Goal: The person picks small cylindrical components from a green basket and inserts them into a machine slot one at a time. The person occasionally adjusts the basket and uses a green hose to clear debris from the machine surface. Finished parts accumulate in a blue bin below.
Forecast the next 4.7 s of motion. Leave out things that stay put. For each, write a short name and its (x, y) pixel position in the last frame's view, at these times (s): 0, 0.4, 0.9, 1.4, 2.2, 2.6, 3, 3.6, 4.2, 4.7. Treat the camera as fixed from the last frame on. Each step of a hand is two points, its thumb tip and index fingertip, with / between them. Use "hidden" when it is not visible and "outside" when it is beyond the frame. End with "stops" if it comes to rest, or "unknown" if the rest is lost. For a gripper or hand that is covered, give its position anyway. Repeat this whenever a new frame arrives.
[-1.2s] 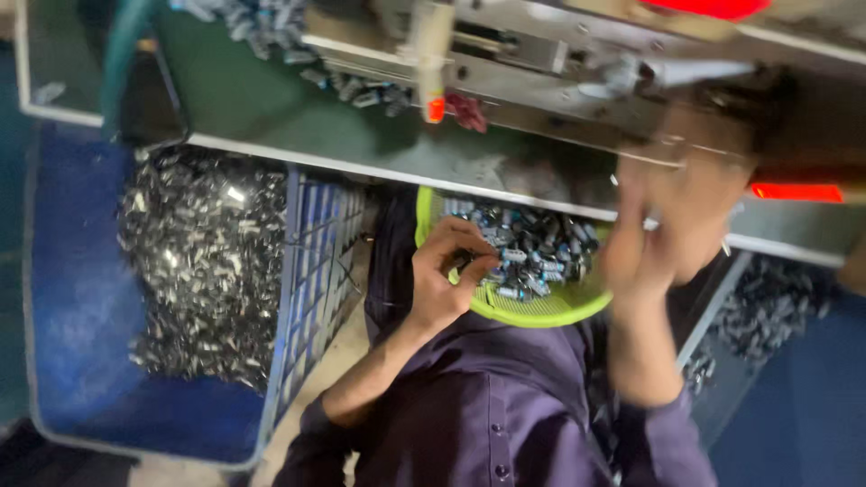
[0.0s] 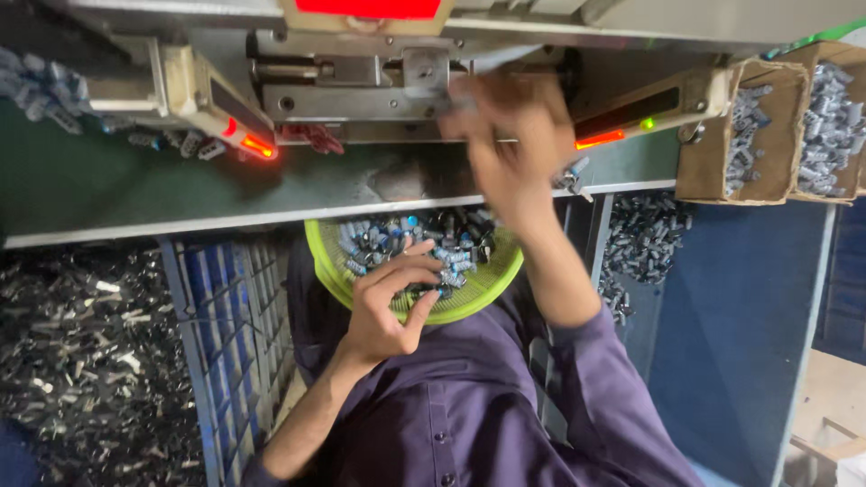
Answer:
small grey-blue cylindrical component: (459, 103) (428, 75) (428, 75) hidden hidden hidden hidden hidden hidden hidden
small grey-blue cylindrical component: hidden hidden (435, 259) (412, 259) (428, 75) hidden hidden hidden hidden hidden
small grey-blue cylindrical component: hidden hidden hidden hidden hidden (395, 275) (406, 268) (470, 150) (428, 67) (428, 67)
bunch of dark metal strips: hidden (373, 305) (384, 284) (372, 283) (357, 280) (359, 280) hidden hidden hidden hidden
left hand: (430, 294)/(431, 284) (400, 297)/(399, 294) (408, 286)/(396, 257) (400, 277)/(401, 264) (381, 272)/(369, 267) (384, 273)/(370, 264) (390, 286)/(391, 274) (211, 385)/(178, 371) (365, 270)/(363, 269) (405, 267)/(401, 268)
right hand: (475, 119)/(485, 112) (445, 125)/(447, 123) (416, 273)/(421, 254) (418, 271)/(429, 253) (452, 83)/(440, 78) (404, 274)/(404, 258) (414, 271)/(423, 250) (475, 151)/(500, 145) (441, 243)/(443, 244) (400, 247)/(411, 238)

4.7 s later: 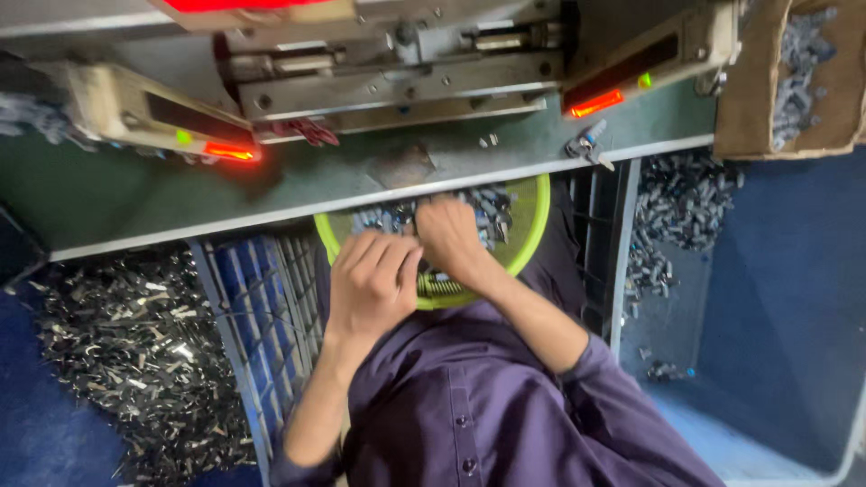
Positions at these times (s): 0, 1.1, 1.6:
small grey-blue cylindrical component: hidden (428, 229) (409, 41)
left hand: (412, 251)/(409, 252) (387, 263)/(387, 264) (369, 259)/(388, 257)
right hand: (417, 229)/(427, 219) (427, 227)/(444, 218) (429, 24)/(420, 32)

